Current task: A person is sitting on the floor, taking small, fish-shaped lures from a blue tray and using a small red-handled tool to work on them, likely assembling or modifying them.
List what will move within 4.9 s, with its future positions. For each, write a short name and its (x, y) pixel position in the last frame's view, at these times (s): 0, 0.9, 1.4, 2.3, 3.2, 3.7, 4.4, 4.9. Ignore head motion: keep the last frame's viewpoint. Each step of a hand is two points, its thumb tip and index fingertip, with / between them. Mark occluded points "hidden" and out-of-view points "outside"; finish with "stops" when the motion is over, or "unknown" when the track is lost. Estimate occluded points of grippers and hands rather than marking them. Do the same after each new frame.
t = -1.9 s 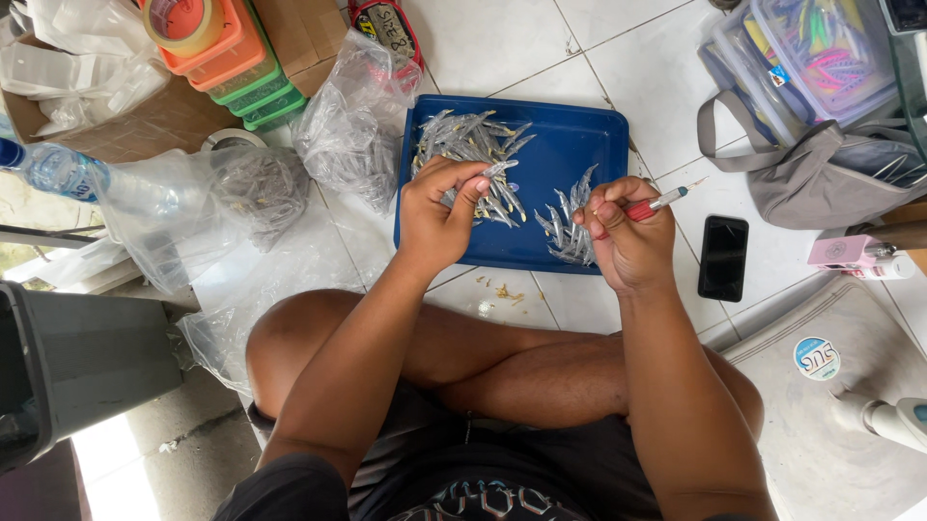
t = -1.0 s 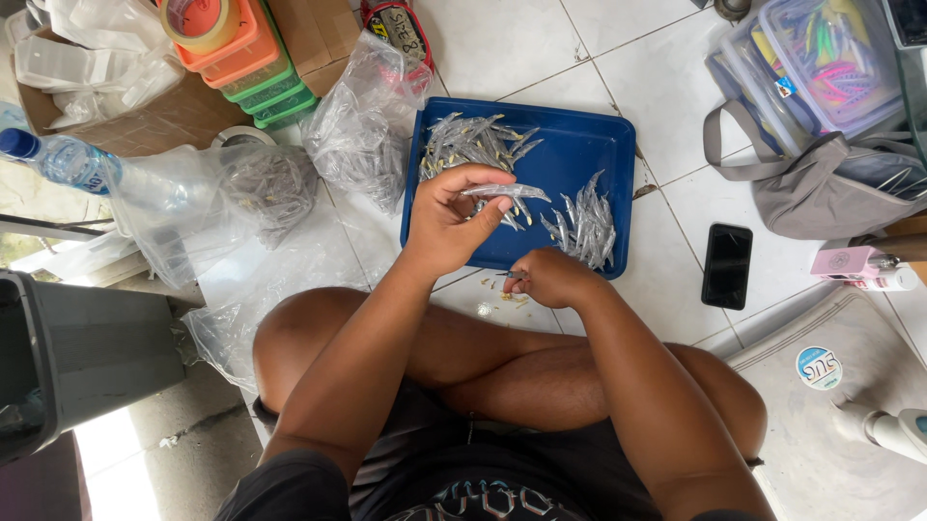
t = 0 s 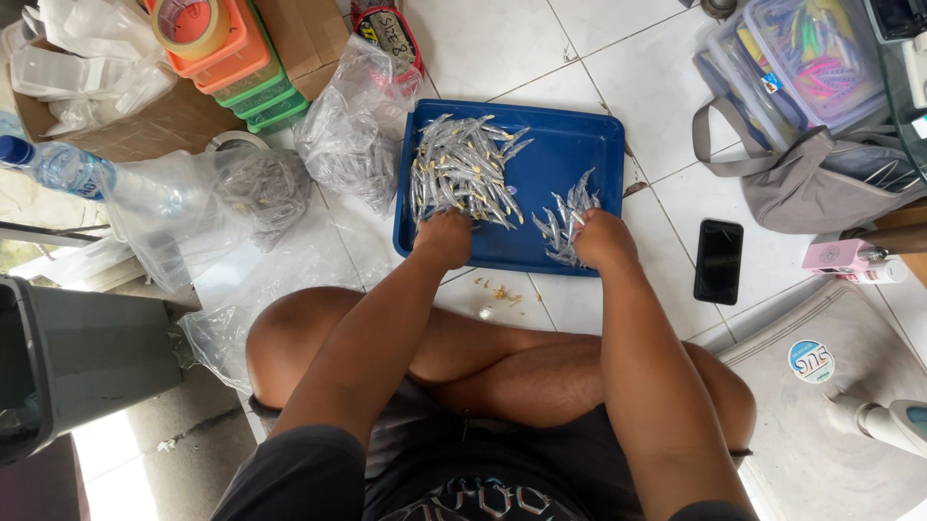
red-handled craft tool: (578, 219) (553, 208) (547, 214) (547, 206) (555, 202) (548, 190) (595, 225) (569, 217)
translucent gray fish lure: hidden (515, 212) (524, 207) (513, 184) (523, 191) (501, 196) (531, 260) (521, 201)
left hand: (462, 237)/(467, 230) (506, 219)/(509, 220) (510, 222)/(520, 206) (522, 198)/(516, 176) (529, 209)/(524, 187) (487, 177)/(513, 185) (535, 249)/(549, 267) (520, 190)/(523, 185)
right hand: (580, 235)/(577, 227) (530, 222)/(527, 208) (519, 215)/(530, 182) (541, 203)/(534, 184) (550, 198)/(553, 181) (562, 191)/(544, 196) (544, 237)/(553, 234) (539, 208)/(531, 211)

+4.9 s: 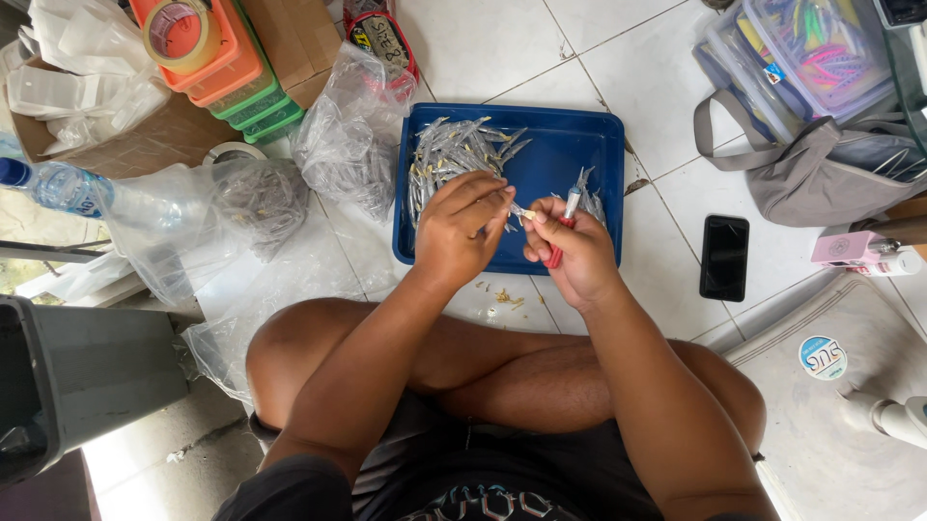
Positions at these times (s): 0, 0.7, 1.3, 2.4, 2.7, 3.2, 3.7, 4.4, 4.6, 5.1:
red-handled craft tool: (565, 224) (602, 206) (572, 215) (514, 259) (514, 270) (534, 232) (602, 194) (558, 225) (542, 227) (538, 234)
translucent gray fish lure: (516, 210) (461, 177) (474, 191) (467, 184) (454, 183) (469, 187) (557, 201) hidden hidden hidden
left hand: (514, 199)/(516, 194) (469, 170)/(480, 154) (498, 204)/(494, 177) (475, 183)/(482, 171) (472, 176)/(481, 167) (475, 182)/(485, 173) (518, 235)/(519, 236) (424, 226)/(418, 231) (418, 230)/(416, 233) (451, 205)/(455, 199)
right hand: (534, 216)/(526, 218) (564, 210)/(577, 217) (541, 225)/(538, 221) (505, 280)/(501, 275) (511, 292)/(506, 288) (515, 247)/(508, 241) (566, 199)/(566, 188) (553, 231)/(554, 230) (543, 236)/(547, 237) (544, 238)/(545, 242)

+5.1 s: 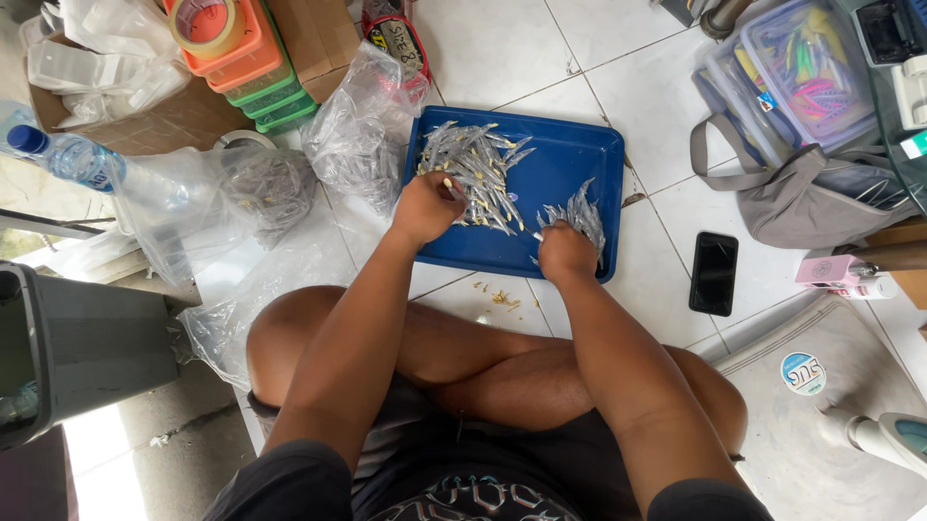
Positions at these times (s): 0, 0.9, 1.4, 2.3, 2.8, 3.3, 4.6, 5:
red-handled craft tool: (539, 237) (539, 255) (518, 267) (515, 272) (529, 218) (558, 220) (547, 204) (539, 216)
translucent gray fish lure: (446, 184) (481, 180) (472, 176) (479, 161) (495, 180) (512, 189) (517, 203) (494, 210)
left hand: (458, 201)/(462, 196) (488, 185)/(480, 175) (478, 173)/(481, 166) (473, 171)/(497, 165) (493, 187)/(505, 177) (510, 197)/(516, 180) (518, 215)/(520, 193) (486, 192)/(509, 207)
right hand: (544, 241)/(544, 245) (523, 259)/(531, 267) (518, 281)/(507, 284) (513, 289)/(508, 289) (536, 222)/(519, 218) (542, 214)/(544, 190) (559, 215)/(545, 199) (543, 215)/(534, 204)

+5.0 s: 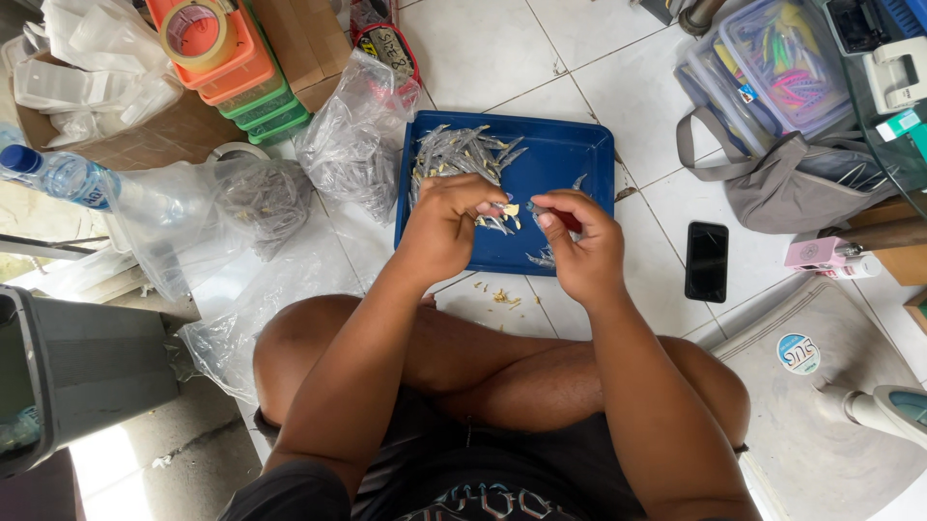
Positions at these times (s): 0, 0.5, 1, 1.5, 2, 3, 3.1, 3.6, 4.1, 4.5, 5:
red-handled craft tool: (542, 213) (591, 242) (594, 241) (596, 220) (568, 226) (600, 246) (602, 243) (599, 231) (581, 232) (582, 225) (543, 230)
translucent gray fish lure: (500, 208) (517, 248) (525, 263) (539, 224) (511, 219) (515, 211) (511, 209) (496, 199) (481, 196) (446, 182) (426, 175)
left hand: (491, 191)/(514, 205) (524, 228)/(539, 252) (536, 243)/(550, 265) (549, 233)/(549, 215) (515, 198)/(512, 211) (525, 213)/(516, 185) (523, 210)/(512, 187) (510, 203)/(492, 182) (488, 198)/(473, 178) (455, 185)/(436, 163) (433, 177)/(411, 157)
right hand: (546, 212)/(537, 201) (539, 241)/(545, 221) (552, 241)/(554, 240) (567, 208)/(561, 216) (537, 228)/(529, 235) (556, 211)/(559, 210) (553, 211)/(557, 211) (552, 205)/(554, 211) (544, 203)/(540, 208) (546, 197)/(540, 200) (491, 240)/(507, 236)

